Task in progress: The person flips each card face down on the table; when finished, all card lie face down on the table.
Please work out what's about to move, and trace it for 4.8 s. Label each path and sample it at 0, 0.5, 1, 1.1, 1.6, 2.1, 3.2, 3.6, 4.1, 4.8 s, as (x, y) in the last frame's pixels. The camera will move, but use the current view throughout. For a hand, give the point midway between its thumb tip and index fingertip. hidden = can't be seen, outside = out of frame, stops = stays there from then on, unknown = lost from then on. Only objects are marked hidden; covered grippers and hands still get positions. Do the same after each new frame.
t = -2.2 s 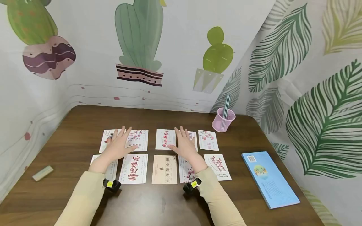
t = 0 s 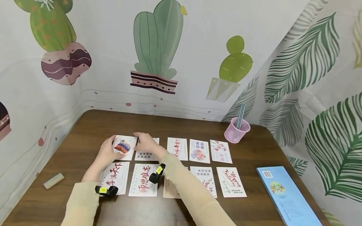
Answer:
card with red and blue illustration: (124, 148) (123, 146) (124, 145) (124, 145) (123, 144) (124, 139) (123, 137) (122, 141) (122, 144) (122, 145)
left hand: (119, 145) (119, 145) (119, 144) (119, 144) (119, 143) (126, 136) (114, 131) (111, 135) (115, 143) (115, 144)

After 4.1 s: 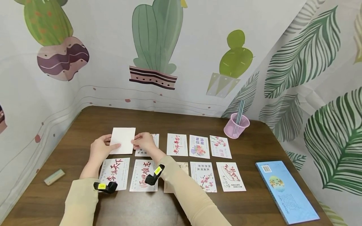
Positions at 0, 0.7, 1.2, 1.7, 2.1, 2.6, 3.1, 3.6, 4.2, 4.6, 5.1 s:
card with plum blossom branch: (147, 146) (147, 146) (147, 146) (148, 145) (149, 144) (149, 143) (148, 143) (150, 138) stops
left hand: (115, 140) (115, 141) (116, 139) (139, 139) (143, 141) (143, 141) (143, 141) (148, 134) (151, 133) (148, 131) (141, 132)
right hand: (132, 141) (133, 140) (143, 137) (159, 138) (159, 139) (159, 137) (153, 140) (155, 137) (149, 136) (147, 137) (160, 137)

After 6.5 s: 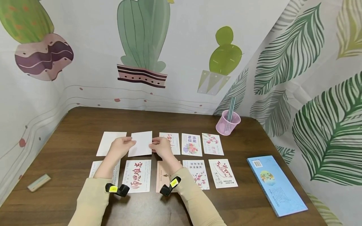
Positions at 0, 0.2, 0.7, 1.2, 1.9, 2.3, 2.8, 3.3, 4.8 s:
card with red calligraphy: (171, 143) (171, 143) (171, 143) (171, 143) (170, 143) (171, 144) (171, 142) (170, 141) (167, 135)
left hand: (133, 140) (133, 140) (132, 139) (153, 142) (165, 141) (165, 142) (164, 141) (163, 141) (169, 134)
right hand: (150, 143) (151, 142) (153, 142) (175, 136) (178, 135) (178, 134) (179, 134) (173, 139) (166, 138)

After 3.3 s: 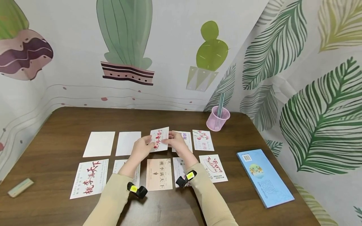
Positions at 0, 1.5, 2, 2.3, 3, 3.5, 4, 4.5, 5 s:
card with red calligraphy: (159, 139) (155, 134) (155, 133) (157, 133) (156, 139) (157, 141) stops
left hand: (152, 139) (157, 132) (153, 131) (150, 132) (147, 138) (146, 138) (148, 138) (148, 139) (151, 137)
right hand: (163, 137) (155, 136) (156, 136) (164, 133) (167, 138) stops

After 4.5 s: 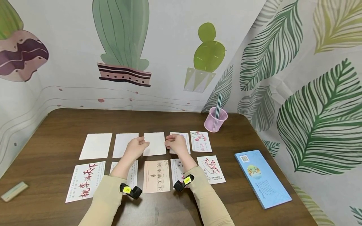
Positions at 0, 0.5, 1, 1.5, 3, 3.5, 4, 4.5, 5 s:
card with purple text and bouquet: (181, 143) (181, 143) (181, 143) (180, 143) (181, 139) (180, 134) (180, 131) (182, 133) (180, 138)
left hand: (145, 141) (148, 139) (165, 142) (174, 142) (173, 139) (184, 134) (184, 131) (178, 132) (172, 137)
right hand: (165, 141) (166, 139) (182, 138) (188, 141) (186, 138) (184, 134) (180, 135) (185, 133) (189, 138)

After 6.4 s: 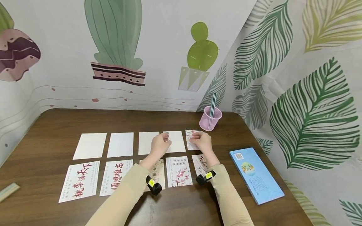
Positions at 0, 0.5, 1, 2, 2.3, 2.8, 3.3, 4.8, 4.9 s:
card with pink flowers: (195, 140) (196, 140) (196, 140) (197, 138) (196, 137) (193, 133) (185, 128) (193, 137) (194, 137)
left hand: (170, 137) (189, 139) (193, 143) (192, 143) (192, 143) (191, 134) (189, 129) (185, 137) (185, 136)
right hand: (192, 138) (204, 137) (203, 137) (202, 136) (200, 137) (197, 134) (186, 132) (200, 134) (201, 134)

